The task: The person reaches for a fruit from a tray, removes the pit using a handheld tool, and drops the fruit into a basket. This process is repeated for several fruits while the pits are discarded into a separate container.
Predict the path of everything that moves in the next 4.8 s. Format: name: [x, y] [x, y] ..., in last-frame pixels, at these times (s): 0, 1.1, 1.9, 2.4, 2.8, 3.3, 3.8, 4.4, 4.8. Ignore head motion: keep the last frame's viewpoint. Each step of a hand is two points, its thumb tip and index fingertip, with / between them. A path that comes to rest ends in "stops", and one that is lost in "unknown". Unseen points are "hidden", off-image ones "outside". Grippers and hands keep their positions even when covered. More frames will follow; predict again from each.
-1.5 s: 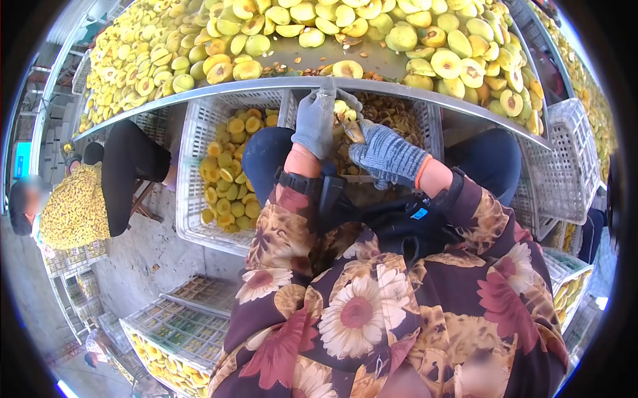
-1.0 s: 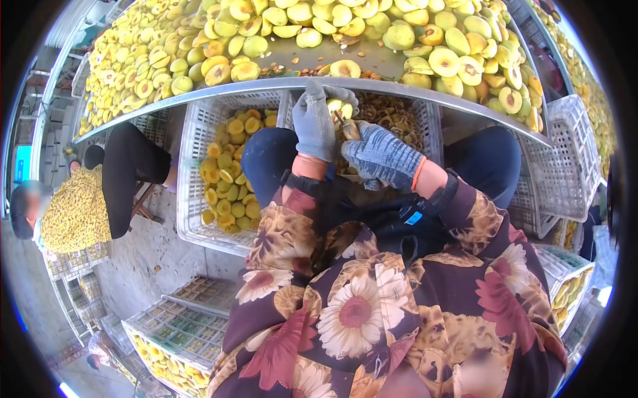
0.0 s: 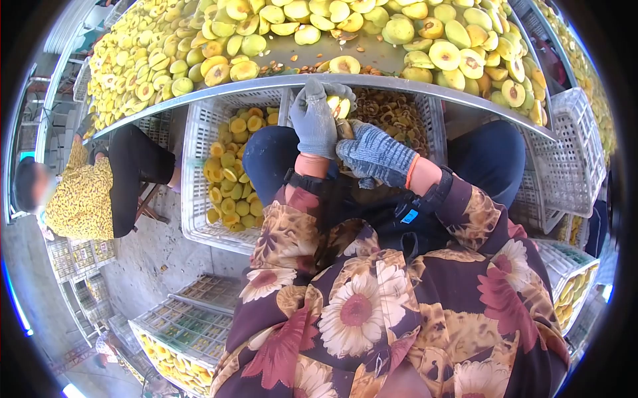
wooden-handled pitting tool: [343, 127] [380, 105] [392, 135] [403, 146] [407, 148] [391, 104] [355, 107] [350, 113] [361, 121]
yellow peach half: [307, 35] [307, 35] [307, 35] [320, 34] [330, 39] [342, 77] [339, 97] [335, 97] [349, 102]
left hand: [309, 79]/[336, 91] [341, 94]/[344, 87] [278, 54]/[250, 51] [317, 38]/[298, 34] [332, 46]/[318, 37] [308, 58]/[350, 55] [343, 91]/[327, 77] [330, 87]/[322, 76] [330, 80]/[352, 86]
right hand: [337, 147]/[341, 149] [384, 120]/[392, 101] [390, 154]/[394, 143] [404, 156]/[408, 144] [408, 156]/[412, 145] [388, 121]/[394, 105] [352, 123]/[364, 108] [345, 134]/[346, 125] [360, 139]/[360, 147]

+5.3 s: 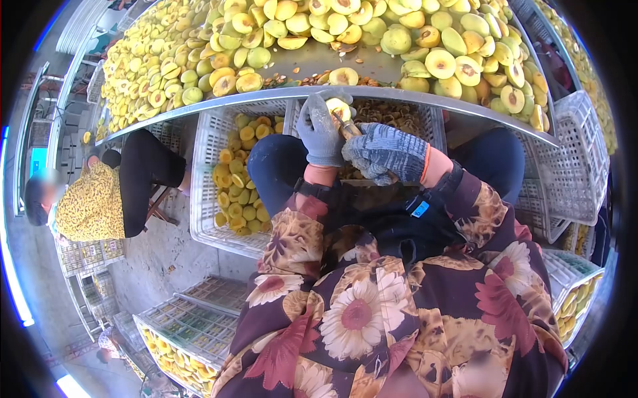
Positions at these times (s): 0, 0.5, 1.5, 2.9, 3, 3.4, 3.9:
wooden-handled pitting tool: [349, 129] [362, 132] [372, 165] [459, 135] [456, 133] [442, 142] [431, 147]
yellow peach half: [338, 110] [357, 110] [340, 202] hidden hidden hidden hidden
left hand: [315, 96]/[334, 94] [331, 88]/[356, 93] [295, 106]/[295, 100] [407, 142]/[407, 129] [399, 144]/[398, 128] [208, 168]/[199, 165] [264, 57]/[249, 54]
right hand: [349, 153]/[347, 158] [374, 153]/[356, 161] [374, 170]/[378, 156] [444, 144]/[447, 136] [443, 144]/[446, 138] [431, 150]/[437, 141] [425, 154]/[434, 139]

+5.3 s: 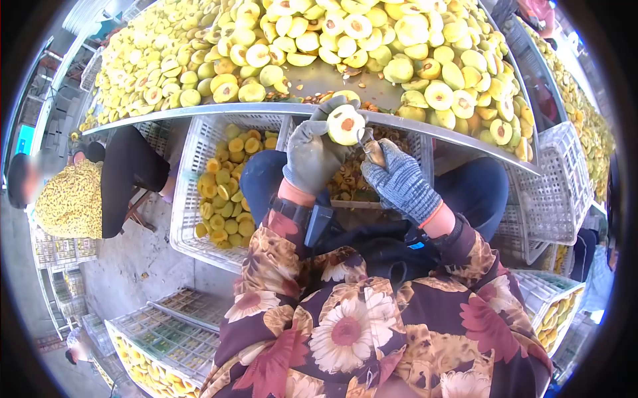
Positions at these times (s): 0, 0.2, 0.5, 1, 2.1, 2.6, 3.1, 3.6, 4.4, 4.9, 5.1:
wooden-handled pitting tool: [373, 151] [368, 147] [364, 136] [403, 172] [349, 146] [352, 159] [350, 162] [351, 162] [352, 163] stops
yellow peach half: [346, 125] [348, 125] [351, 131] [334, 129] [339, 135] [341, 143] [341, 145] [342, 147] [348, 148] stops
left hand: [326, 116]/[348, 101] [330, 116]/[350, 102] [340, 121]/[352, 106] [314, 111]/[334, 100] [351, 136]/[340, 118] [314, 112]/[349, 126] [316, 110]/[350, 131] [323, 110]/[350, 132] [332, 114]/[356, 139] stops
right hand: [365, 163]/[374, 151] [360, 157]/[369, 141] [367, 148]/[369, 133] [402, 170]/[403, 158] [345, 164]/[350, 149] [345, 173]/[351, 178] [345, 176]/[348, 178] [345, 177]/[350, 179] [353, 190]/[350, 190] [353, 182]/[360, 176] [358, 181]/[364, 167]

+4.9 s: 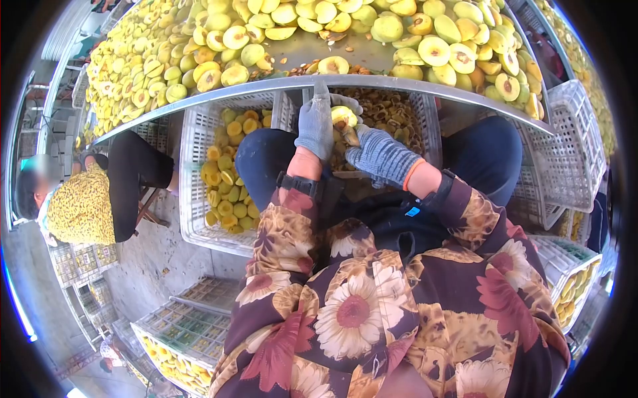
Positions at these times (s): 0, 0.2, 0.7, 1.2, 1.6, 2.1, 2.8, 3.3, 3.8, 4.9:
wooden-handled pitting tool: [350, 134] [351, 134] [379, 111] [372, 126] [382, 125] [404, 131] [391, 124] [348, 106] [342, 121] [357, 142]
yellow-green peach half: [253, 55] [253, 55] [253, 55] [253, 55] [253, 55] [251, 51] [293, 52] [325, 99] [324, 103] [336, 98]
left hand: [317, 81]/[352, 106] [317, 83]/[351, 102] [312, 97]/[349, 102] [220, 136]/[208, 130] [364, 130]/[359, 116] [260, 43]/[235, 51] [264, 42]/[293, 35] [297, 90]/[327, 74] [297, 88]/[324, 82] [294, 75]/[343, 72]
right hand: [347, 153]/[356, 145] [355, 151]/[360, 135] [382, 122]/[388, 110] [379, 137]/[382, 119] [385, 137]/[387, 129] [406, 140]/[410, 137] [387, 135]/[393, 120] [344, 125]/[356, 103] [336, 135]/[339, 111] [366, 163]/[360, 161]

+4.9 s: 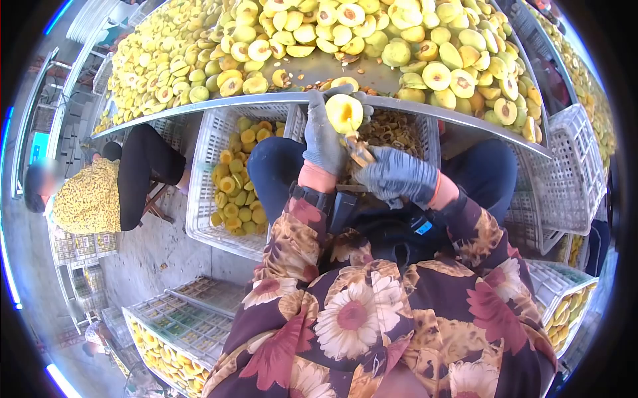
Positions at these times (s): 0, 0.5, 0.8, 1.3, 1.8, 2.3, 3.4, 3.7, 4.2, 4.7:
wooden-handled pitting tool: [359, 152] [397, 147] [396, 163] [393, 154] [365, 112] [380, 132] [359, 143] [359, 142] [376, 148] [392, 155]
yellow peach half: [259, 50] [259, 50] [259, 50] [280, 53] [352, 122] [350, 120] [349, 124] [349, 122] [369, 120] hidden
left hand: [309, 90]/[351, 91] [236, 124]/[236, 119] [243, 67]/[230, 56] [283, 57]/[276, 50] [353, 117]/[359, 100] [348, 111]/[355, 94] [321, 97]/[351, 105] [326, 97]/[352, 104] [344, 88]/[376, 98] [222, 146]/[223, 144]
right hand: [364, 170]/[360, 170] [394, 161]/[399, 137] [399, 175]/[406, 161] [392, 159]/[398, 150] [366, 125]/[369, 101] [371, 148]/[385, 130] [356, 158]/[356, 142] [359, 162]/[354, 164] [380, 166]/[375, 170] [394, 167]/[398, 152]

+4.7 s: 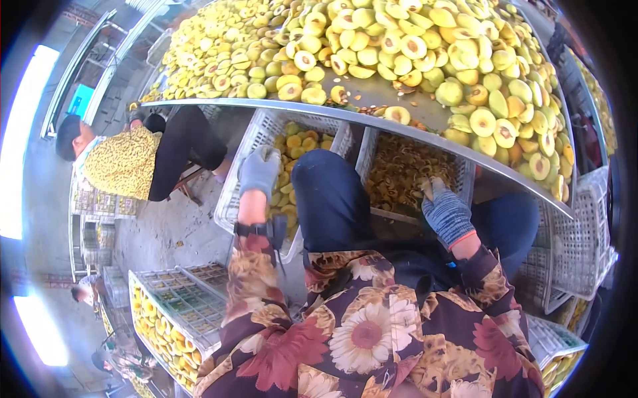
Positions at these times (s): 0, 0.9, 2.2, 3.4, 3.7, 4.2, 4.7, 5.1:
wooden-handled pitting tool: [429, 190] [428, 196] [401, 160] [390, 176] [392, 181] [398, 182] [432, 195] [434, 193]
yellow peach half: [315, 75] [314, 60] [392, 148] [388, 159] [393, 164] [397, 162] [372, 140] hidden
left hand: [273, 147]/[274, 145] [320, 59]/[303, 62] [400, 154]/[395, 130] [364, 126]/[398, 146] [377, 127]/[404, 152] [380, 124]/[409, 148] [344, 114]/[370, 115] [276, 117]/[262, 112]
right hand: [428, 201]/[434, 188] [426, 205]/[432, 195] [398, 177]/[405, 160] [393, 197]/[382, 197] [393, 201]/[383, 202] [406, 197]/[392, 198] [428, 201]/[427, 190] [432, 203]/[441, 189]

